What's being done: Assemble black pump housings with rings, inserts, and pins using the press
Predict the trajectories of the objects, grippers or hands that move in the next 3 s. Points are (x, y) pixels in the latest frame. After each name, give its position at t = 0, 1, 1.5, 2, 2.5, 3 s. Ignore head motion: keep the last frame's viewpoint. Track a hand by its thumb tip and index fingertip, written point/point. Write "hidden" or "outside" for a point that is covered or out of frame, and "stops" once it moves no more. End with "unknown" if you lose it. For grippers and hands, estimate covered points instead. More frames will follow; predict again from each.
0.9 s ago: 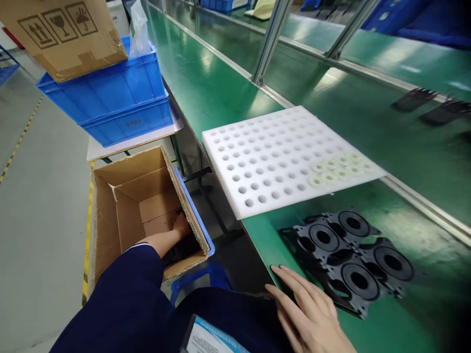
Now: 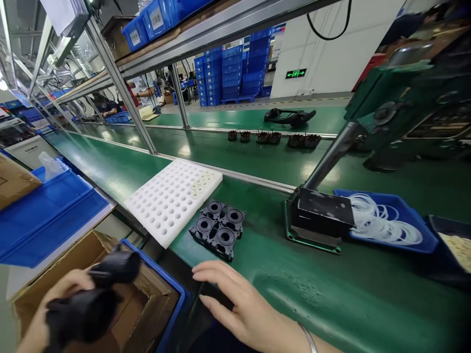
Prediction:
pair of black pump housings: hidden (288, 291) (301, 261) (293, 264) (302, 281) (269, 250)
right hand: (208, 302)/(196, 282) (313, 282)/(310, 285) (321, 263)/(309, 266) (312, 258)/(303, 261) (311, 278)/(314, 279) (280, 295)/(283, 244)

